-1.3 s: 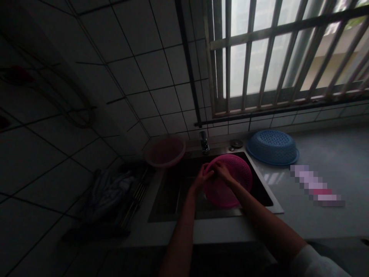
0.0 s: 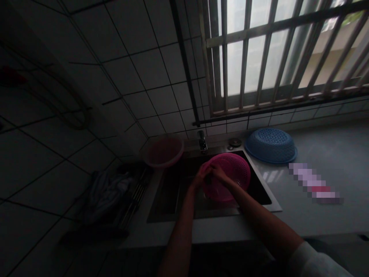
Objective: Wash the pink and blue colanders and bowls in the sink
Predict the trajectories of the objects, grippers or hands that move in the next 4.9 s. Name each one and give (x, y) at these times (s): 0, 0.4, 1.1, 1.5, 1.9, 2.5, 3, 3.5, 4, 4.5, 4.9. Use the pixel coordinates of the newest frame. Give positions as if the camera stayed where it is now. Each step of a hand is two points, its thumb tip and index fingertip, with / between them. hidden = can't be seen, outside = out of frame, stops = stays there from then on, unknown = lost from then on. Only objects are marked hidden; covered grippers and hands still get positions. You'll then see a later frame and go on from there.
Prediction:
bright pink colander: (225, 177) (224, 176) (227, 174) (219, 180) (212, 184) stops
dark scouring sponge: (209, 176) (208, 174) (207, 170) (207, 167) (207, 169) (216, 164) (215, 165) (211, 167) stops

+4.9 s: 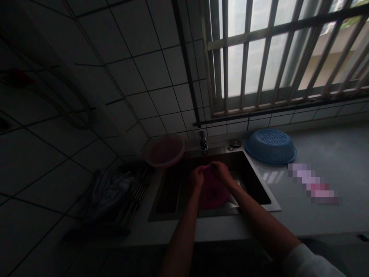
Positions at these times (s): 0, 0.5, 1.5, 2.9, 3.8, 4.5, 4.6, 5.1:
dark scouring sponge: (212, 166) (217, 164) (216, 164) (217, 164) (220, 165) (209, 167) (219, 165) (217, 165)
left hand: (202, 173)/(206, 166) (200, 171)/(204, 165) (197, 170)/(200, 166) stops

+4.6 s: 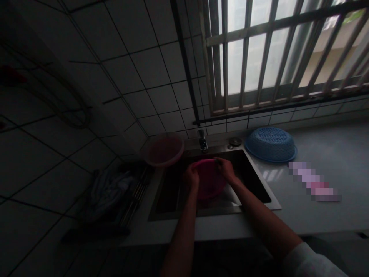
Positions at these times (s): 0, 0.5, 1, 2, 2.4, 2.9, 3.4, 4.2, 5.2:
dark scouring sponge: (219, 164) (217, 165) (214, 166) (208, 166) (208, 167) (215, 164) stops

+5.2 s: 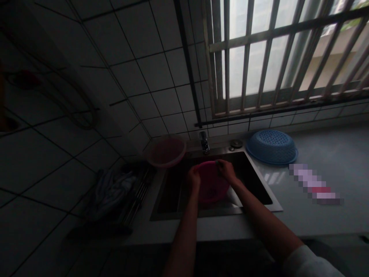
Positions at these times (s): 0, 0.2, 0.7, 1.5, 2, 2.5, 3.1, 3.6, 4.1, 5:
dark scouring sponge: (219, 165) (213, 168) (210, 168) (211, 166) (221, 165) (216, 166) (215, 166) (221, 165) (214, 167) (210, 169)
right hand: (218, 167)/(213, 162) (215, 169)/(209, 164) (214, 169)/(208, 165) (214, 168)/(208, 163) (217, 166)/(212, 161) (215, 169)/(210, 163) (215, 167)/(210, 162) (217, 167)/(213, 161) (215, 169)/(210, 163) (212, 170)/(206, 166)

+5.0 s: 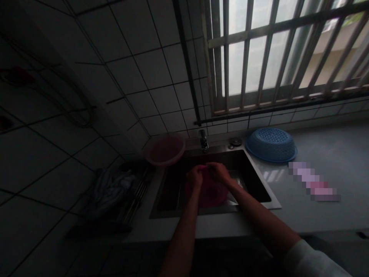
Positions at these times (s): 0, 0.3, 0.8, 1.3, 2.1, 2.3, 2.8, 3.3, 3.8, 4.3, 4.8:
dark scouring sponge: (209, 167) (212, 166) (208, 166) (213, 166) (213, 165) (213, 165) (211, 166) (209, 167) (212, 166) (215, 165) (218, 163)

